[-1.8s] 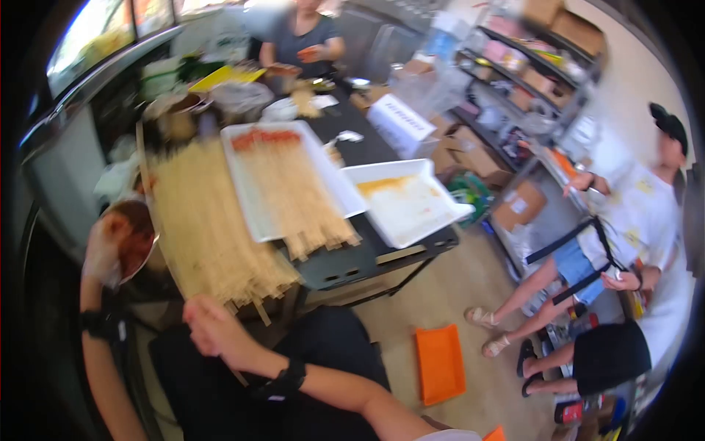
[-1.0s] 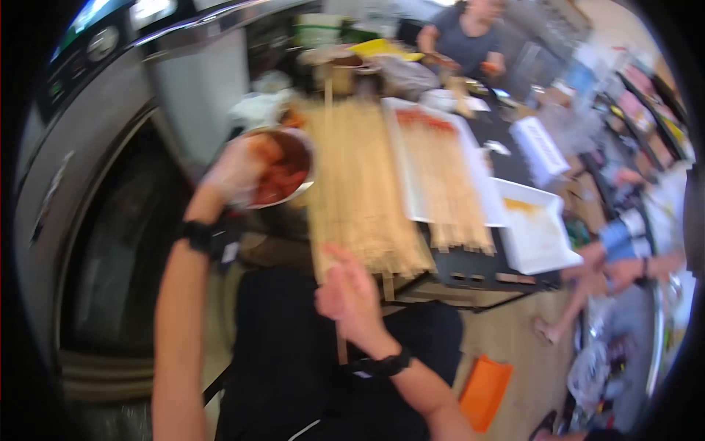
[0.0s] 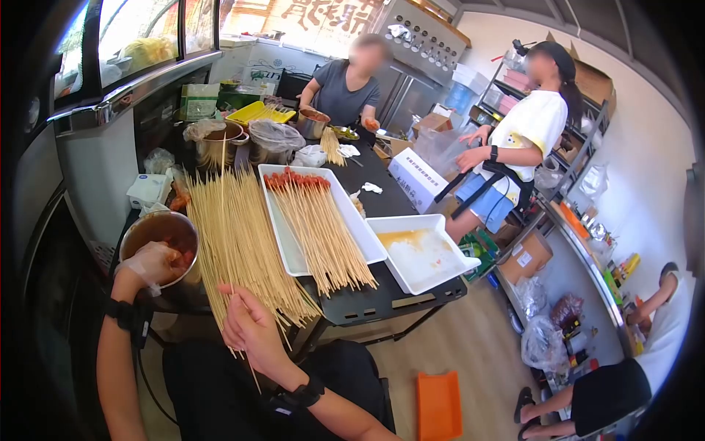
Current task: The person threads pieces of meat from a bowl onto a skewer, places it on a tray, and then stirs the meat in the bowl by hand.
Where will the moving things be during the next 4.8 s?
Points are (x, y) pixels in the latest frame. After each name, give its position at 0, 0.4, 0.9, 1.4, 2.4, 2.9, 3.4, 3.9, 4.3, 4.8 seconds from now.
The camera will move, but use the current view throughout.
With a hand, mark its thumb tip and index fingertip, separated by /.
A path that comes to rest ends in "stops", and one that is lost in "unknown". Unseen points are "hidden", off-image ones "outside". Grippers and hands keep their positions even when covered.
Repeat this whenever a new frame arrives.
long bamboo skewer: (228, 268) (220, 296) (249, 303) (215, 317) (217, 326) (219, 330) (220, 332) (220, 337) (217, 338) (212, 337)
left hand: (182, 270)/(178, 267) (178, 274)/(177, 268) (170, 252)/(168, 259) (168, 237)/(167, 236) (151, 212)/(167, 218) (153, 214)/(166, 216) (158, 223)/(168, 217) (160, 223)/(168, 225) (158, 223)/(166, 219) (165, 237)/(168, 231)
right hand: (234, 308)/(217, 291) (235, 312)/(226, 327) (245, 314)/(234, 301) (220, 337)/(206, 323) (209, 314)/(195, 300) (207, 315)/(196, 301) (208, 319)/(196, 304) (205, 319)/(196, 305) (203, 325)/(196, 309) (199, 324)/(192, 307)

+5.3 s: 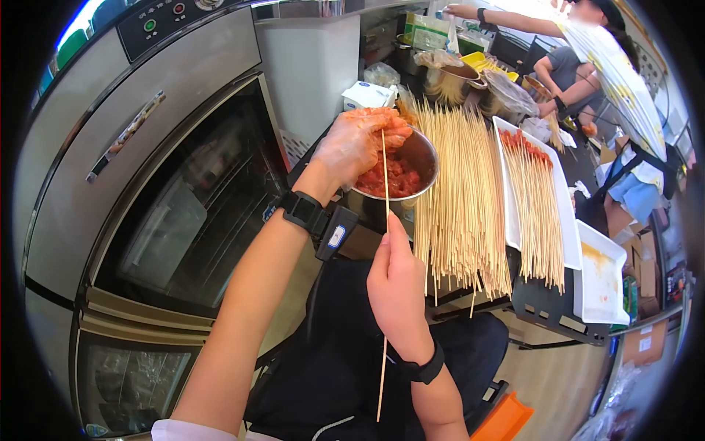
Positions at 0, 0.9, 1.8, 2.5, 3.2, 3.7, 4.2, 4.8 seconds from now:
long bamboo skewer: (388, 268) (382, 262) (407, 278) (568, 220) hidden hidden hidden hidden
piece of red marinated meat: (382, 127) (376, 131) (385, 140) (551, 160) hidden hidden hidden hidden
left hand: (400, 137)/(402, 130) (379, 116)/(395, 125) (381, 108)/(400, 126) (405, 130)/(402, 146) (413, 140)/(411, 152) (410, 143)/(411, 155) stops
right hand: (383, 244)/(394, 213) (375, 235)/(391, 196) (413, 323)/(415, 300) (580, 248)/(579, 242) (528, 217)/(528, 220) (534, 232)/(534, 234) (540, 219)/(540, 221) (547, 241)/(550, 249)

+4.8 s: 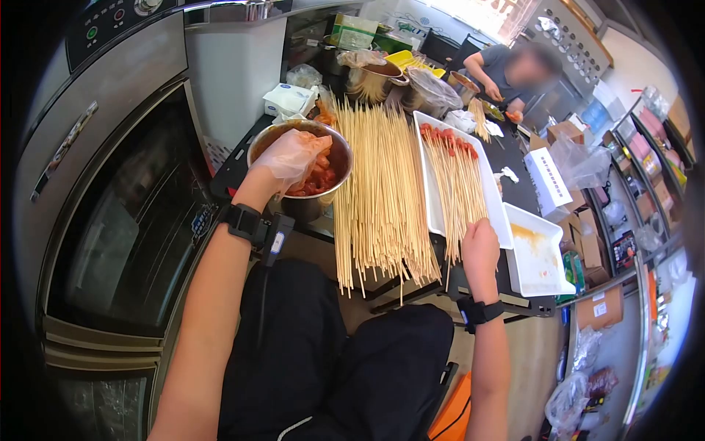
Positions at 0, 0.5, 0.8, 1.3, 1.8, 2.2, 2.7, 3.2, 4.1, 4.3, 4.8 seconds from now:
long bamboo skewer: hidden hidden hidden hidden hidden hidden hidden hidden (436, 206) (433, 228) (450, 182)
piece of red marinated meat: hidden hidden hidden hidden hidden hidden hidden hidden hidden (322, 162) (309, 144)
left hand: (327, 140)/(327, 156) (331, 141)/(331, 157) (331, 139)/(331, 157) (328, 143)/(330, 157) (330, 151)/(328, 155) (331, 143)/(332, 152) (330, 146)/(329, 155) (330, 179)/(317, 177) (321, 184)/(312, 184) (330, 170)/(319, 175) (306, 155)/(322, 151)
right hand: (472, 225)/(476, 232) (452, 207)/(456, 212) (456, 208)/(456, 210) (452, 213)/(453, 208) (459, 211)/(465, 215) (468, 192)/(473, 197) (463, 184)/(463, 179) (395, 199)/(396, 197) (414, 231)/(409, 222) (402, 253)/(403, 236) (413, 237)/(417, 212)

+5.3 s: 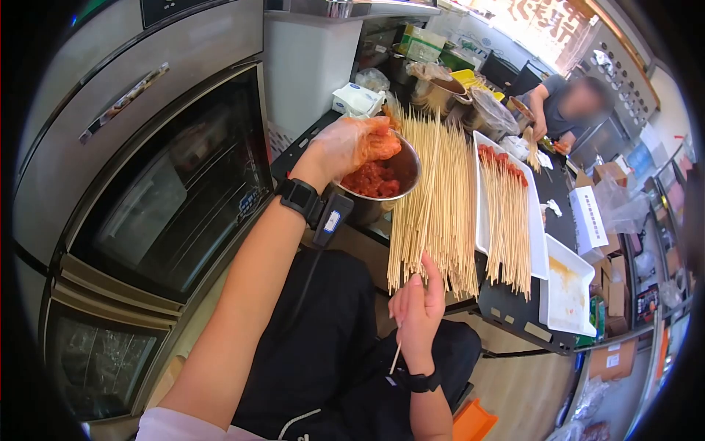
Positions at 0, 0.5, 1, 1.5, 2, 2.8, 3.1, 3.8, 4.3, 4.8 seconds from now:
long bamboo skewer: (427, 245) (392, 255) (391, 267) (390, 267) (394, 270) (394, 272) (392, 270) (393, 272) (386, 274) (395, 272)
left hand: (386, 125)/(393, 132) (375, 116)/(386, 127) (375, 118)/(383, 125) (379, 118)/(384, 123) (387, 117)/(393, 124) (378, 128)/(382, 138) (379, 126)/(387, 135) (381, 128)/(386, 140) (379, 139)/(379, 137) (379, 165)/(381, 145)
right hand: (414, 278)/(417, 253) (391, 297)/(392, 270) (389, 308)/(391, 281) (389, 307)/(391, 280) (396, 303)/(400, 272) (394, 307)/(400, 275) (395, 308)/(399, 277) (393, 311)/(401, 277) (381, 312)/(393, 276) (390, 306)/(400, 273)

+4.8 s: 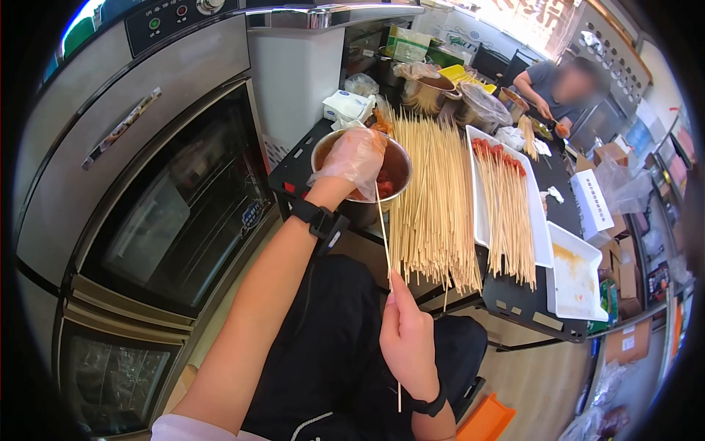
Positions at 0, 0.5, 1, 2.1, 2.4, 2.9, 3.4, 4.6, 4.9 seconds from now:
long bamboo skewer: (390, 271) (509, 240) (503, 207) hidden hidden hidden hidden hidden hidden
long bamboo skewer: hidden hidden hidden (480, 174) (432, 205) (393, 246) (391, 258) (384, 262) (377, 265)
piece of red marinated meat: (373, 139) (501, 144) (493, 148) hidden hidden hidden hidden hidden hidden
left hand: (371, 169)/(371, 149) (397, 133)/(392, 118) (372, 171)/(361, 171) (370, 139)/(375, 138) (359, 114)/(367, 129) (365, 122)/(372, 128) (363, 122)/(366, 126) (367, 127)/(373, 131) (361, 125)/(368, 130)
right hand: (388, 305)/(395, 272) (504, 241)/(508, 225) (499, 212)/(501, 208) (471, 238)/(461, 224) (422, 273)/(422, 247) (400, 287)/(396, 274) (398, 297)/(394, 290) (388, 303)/(388, 293) (380, 299)/(380, 290)

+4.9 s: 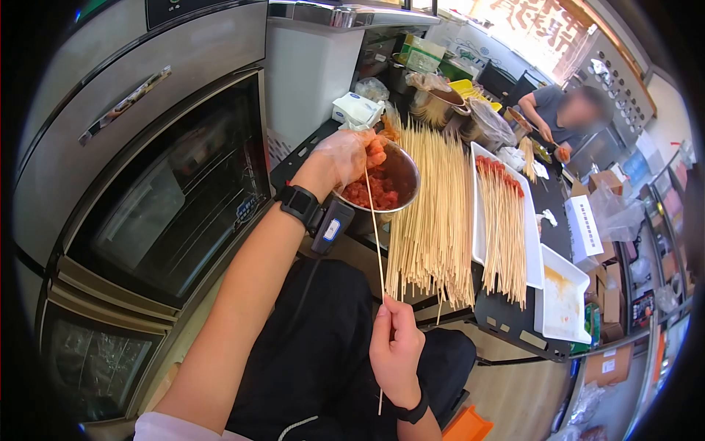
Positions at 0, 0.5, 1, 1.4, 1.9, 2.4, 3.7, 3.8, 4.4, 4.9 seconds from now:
long bamboo skewer: (381, 276) (373, 274) (376, 263) (440, 251) (497, 226) (493, 226) hidden hidden hidden hidden
long bamboo skewer: hidden hidden hidden hidden hidden hidden hidden (455, 211) (497, 231) (499, 200)
piece of red marinated meat: (369, 150) (369, 150) (372, 147) (443, 145) (494, 167) (488, 163) hidden hidden hidden hidden
left hand: (374, 131)/(380, 138) (372, 133)/(378, 139) (379, 127)/(387, 147) (357, 112)/(380, 151) (365, 115)/(378, 146) (368, 116)/(381, 147) (371, 198)/(373, 192) (369, 197)/(370, 188) (391, 169)/(382, 162) (379, 130)/(387, 142)
right hand: (382, 310)/(382, 301) (373, 308)/(375, 294) (377, 285)/(379, 274) (437, 277)/(440, 259) (494, 220)/(494, 219) (486, 220)/(487, 215) (448, 229)/(450, 229) (452, 227)/(453, 228) (479, 246)/(482, 231) (475, 258)/(473, 237)

